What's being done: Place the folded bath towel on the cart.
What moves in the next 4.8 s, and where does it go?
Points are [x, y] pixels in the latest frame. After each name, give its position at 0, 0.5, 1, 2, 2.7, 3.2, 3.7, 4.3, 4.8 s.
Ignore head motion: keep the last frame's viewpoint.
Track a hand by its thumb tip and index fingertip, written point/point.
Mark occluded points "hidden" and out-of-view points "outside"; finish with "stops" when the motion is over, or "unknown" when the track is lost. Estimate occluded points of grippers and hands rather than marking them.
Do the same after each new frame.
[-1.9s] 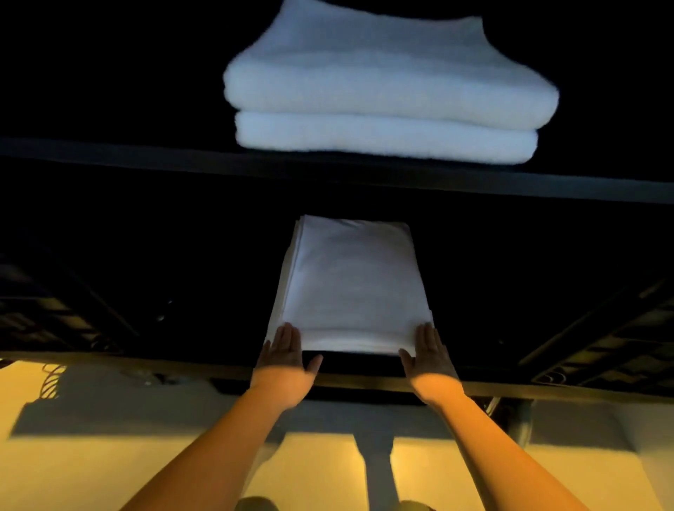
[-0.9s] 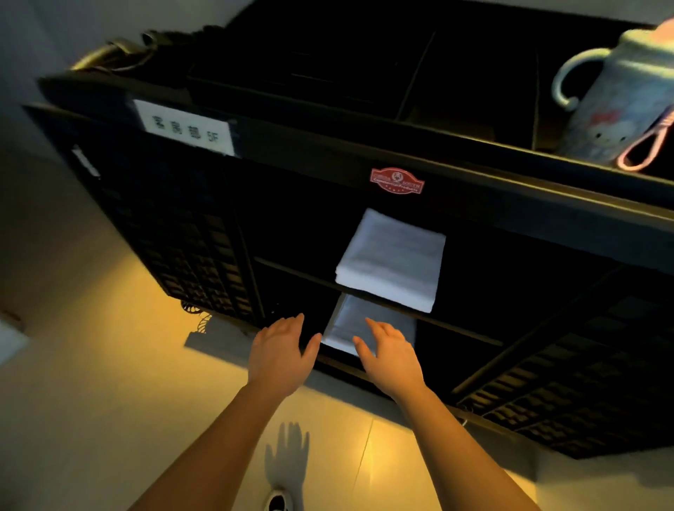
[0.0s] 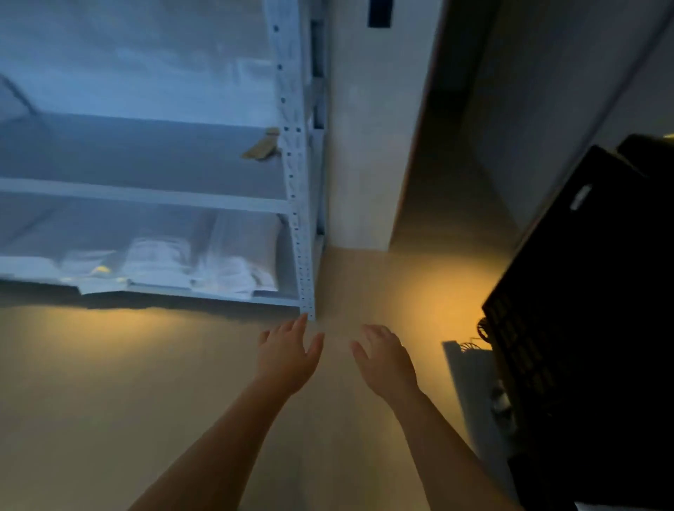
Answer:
small clear bottle with white cap: hidden [280, 146] [280, 146] [280, 146] [284, 141] [284, 147] [276, 150] [254, 157] [244, 120]
long brown paper packet: [263, 150] [263, 150] [263, 150] [263, 150] [268, 140] [271, 140] [255, 139] [236, 140] [227, 108]
left hand: [321, 330]/[304, 310] [150, 280]/[141, 269] [164, 215]/[159, 209] [219, 144]/[219, 139] [262, 146]/[259, 136] [269, 151]/[266, 138] [250, 149]/[252, 145] [225, 152]/[229, 147] [213, 122]/[218, 114]
right hand: [354, 339]/[360, 326] [190, 280]/[203, 270] [192, 218]/[201, 218] [237, 153]/[244, 154] [280, 134]/[279, 143] [276, 143]/[279, 148] [269, 147]/[271, 151] [245, 151]/[248, 151] [233, 114]/[235, 111]

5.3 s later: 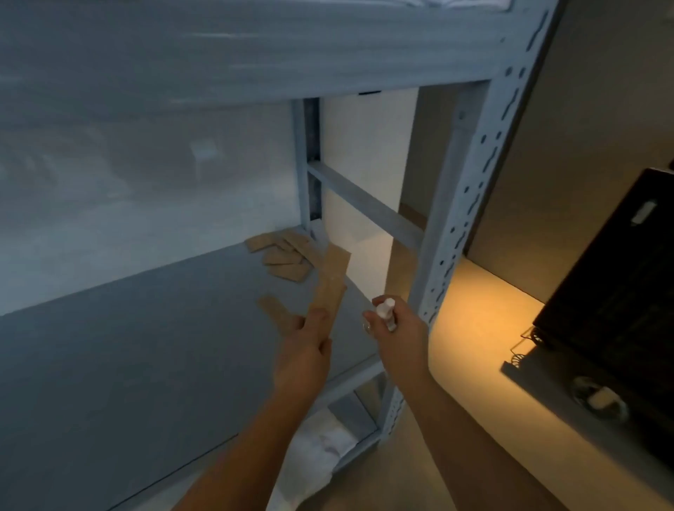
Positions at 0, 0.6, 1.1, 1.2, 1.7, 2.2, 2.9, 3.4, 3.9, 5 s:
small clear bottle with white cap: [383, 314] [646, 388] outside outside outside outside outside outside outside outside
long brown paper packet: [330, 291] [570, 337] outside outside outside outside outside outside outside outside
left hand: [322, 338]/[325, 315] [546, 376]/[551, 344] outside outside outside outside outside outside outside outside
right hand: [369, 310]/[372, 307] [615, 369]/[619, 368] outside outside outside outside outside outside outside outside

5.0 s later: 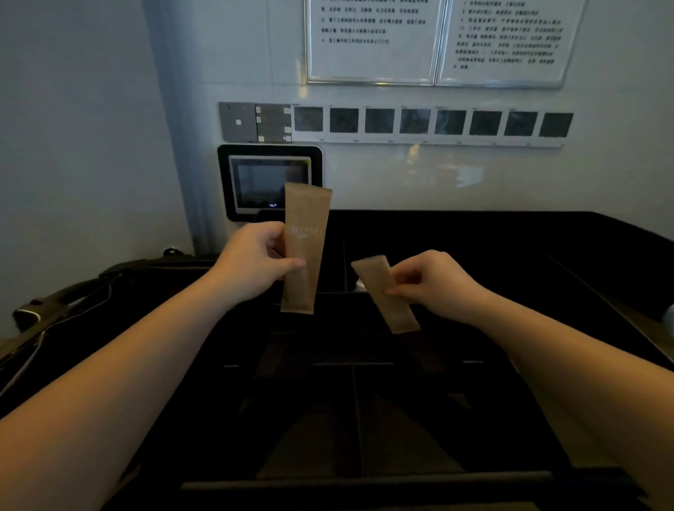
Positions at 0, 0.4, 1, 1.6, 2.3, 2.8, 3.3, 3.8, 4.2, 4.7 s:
long brown paper packet: [304, 248] [309, 251] [320, 266] [339, 331] [326, 326] [323, 316] [323, 336] [311, 339] [324, 338] [352, 344]
narrow brown paper packet: [385, 294] [374, 330] [393, 340] [393, 340] [393, 340] [393, 340] hidden hidden hidden hidden
left hand: [305, 261]/[308, 242] [310, 265]/[314, 247] [315, 280]/[319, 267] [306, 322]/[311, 325] [295, 334]/[299, 331] [290, 313]/[291, 321] [313, 337]/[320, 319] [301, 351]/[303, 343] [317, 319]/[312, 308] [351, 305]/[339, 279]
right hand: [385, 290]/[378, 285] [393, 323]/[390, 326] [370, 300]/[367, 252] [375, 320]/[362, 316] [359, 319]/[347, 314] [361, 311]/[347, 307] [349, 335]/[335, 317] [360, 342]/[326, 337] [358, 332]/[345, 316] [373, 304]/[370, 280]

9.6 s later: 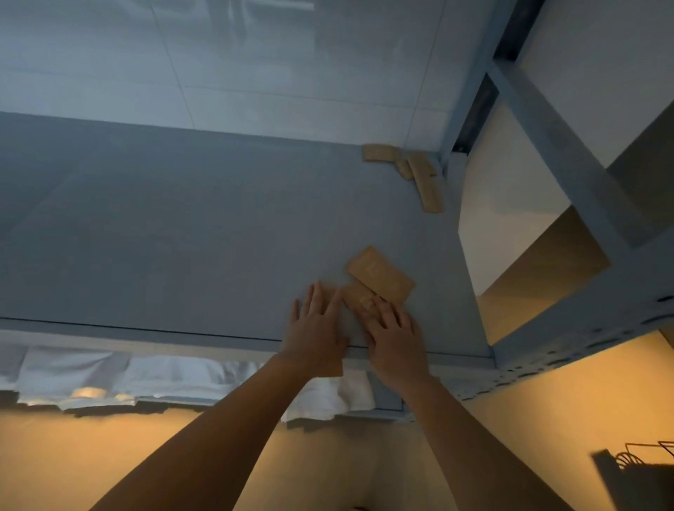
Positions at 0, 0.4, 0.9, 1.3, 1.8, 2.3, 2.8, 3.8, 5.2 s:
narrow brown paper packet: [331, 329] [326, 317] [326, 316] [321, 318] [415, 300] outside hidden hidden hidden
pair of wide brown paper packets: [375, 287] [371, 294] [373, 322] [380, 327] [490, 313] outside hidden hidden hidden
left hand: [348, 333]/[338, 283] [363, 384]/[333, 304] [319, 349]/[329, 322] [300, 358]/[319, 332] [364, 339]/[393, 320] outside unknown
right hand: [366, 330]/[359, 299] [345, 343]/[366, 299] [391, 380]/[376, 350] [399, 363]/[388, 348] [541, 373]/[540, 350] outside unknown

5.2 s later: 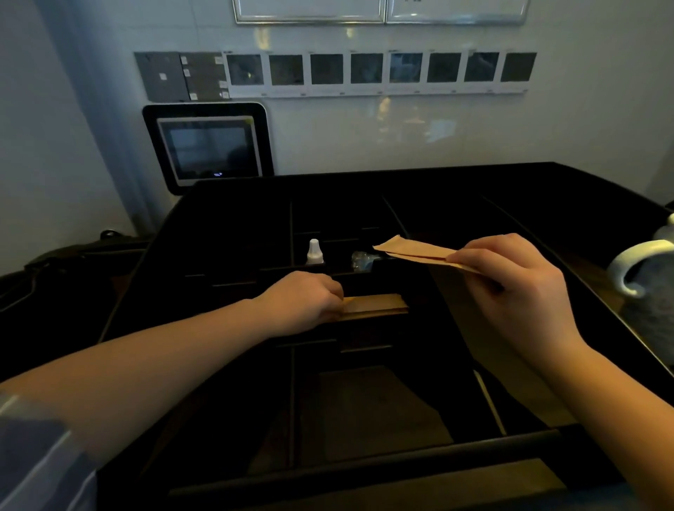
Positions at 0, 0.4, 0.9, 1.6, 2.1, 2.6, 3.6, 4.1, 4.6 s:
pair of wide brown paper packets: [423, 253] [414, 261] [370, 286] [429, 368] [404, 390] [390, 388] [403, 438] [403, 438] hidden
left hand: [341, 312]/[347, 305] [374, 274]/[370, 225] [328, 277]/[341, 261] [383, 357]/[383, 330] [352, 381]/[367, 356] [358, 380]/[363, 373] [339, 363]/[316, 313] outside unknown
right hand: [464, 262]/[456, 249] [458, 269]/[447, 256] [400, 295]/[386, 252] [449, 347]/[452, 340] [430, 378]/[421, 377] [400, 372]/[397, 371] [366, 360]/[355, 305] [113, 506]/[109, 402] unknown

